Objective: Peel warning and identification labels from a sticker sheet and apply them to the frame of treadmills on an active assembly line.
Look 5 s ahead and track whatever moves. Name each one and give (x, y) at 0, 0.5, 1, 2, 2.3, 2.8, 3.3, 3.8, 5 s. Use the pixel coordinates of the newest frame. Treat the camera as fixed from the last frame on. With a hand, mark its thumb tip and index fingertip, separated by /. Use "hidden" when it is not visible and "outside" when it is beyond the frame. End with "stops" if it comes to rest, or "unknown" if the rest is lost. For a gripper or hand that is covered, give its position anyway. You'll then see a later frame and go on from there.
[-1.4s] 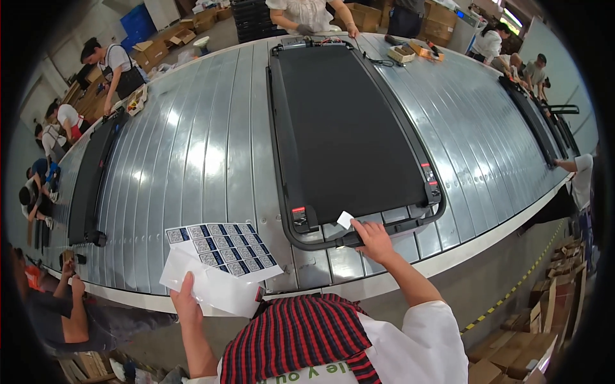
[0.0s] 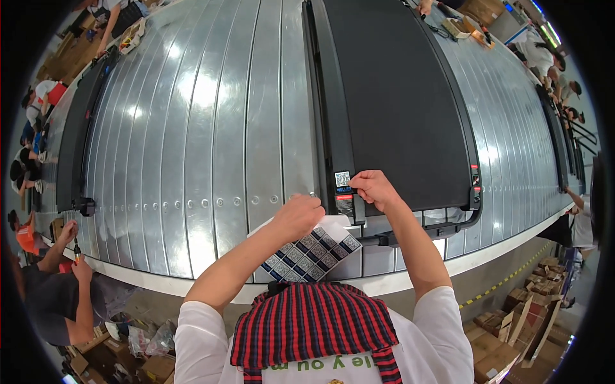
sheet of QR code stickers: (306, 250) (305, 249) (302, 250) (296, 254) (289, 255) (282, 257) (288, 257) (298, 249) (304, 246)
left hand: (316, 219)/(314, 219) (315, 218)/(316, 217) (314, 220)/(315, 220) (304, 225)/(306, 226) (300, 227)/(301, 227) (291, 231)/(292, 229) (292, 233)/(296, 230) (313, 218)/(324, 209) (324, 210)/(337, 187)

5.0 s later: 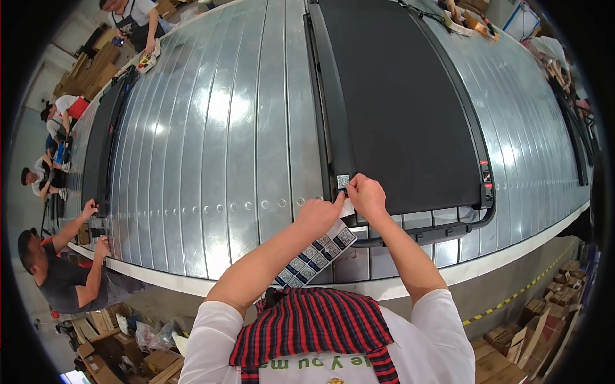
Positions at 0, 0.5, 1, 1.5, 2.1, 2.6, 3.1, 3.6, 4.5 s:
sheet of QR code stickers: (309, 249) (302, 246) (298, 241) (296, 242) (300, 246) (302, 246) (287, 252) (265, 260) (219, 281)
left hand: (329, 214)/(341, 192) (320, 210)/(333, 196) (323, 208)/(339, 191) (326, 211)/(341, 195) (328, 213)/(338, 195) (328, 213)/(339, 195) (311, 236)/(324, 225) (269, 260)/(280, 248) (205, 291)/(203, 286)
right hand: (351, 185)/(355, 188) (351, 187)/(355, 188) (351, 183)/(355, 183) (355, 189)/(356, 187) (351, 186)/(356, 187) (353, 187)/(357, 189) (348, 189)/(355, 190) (350, 187)/(354, 186) (348, 193)/(344, 177)

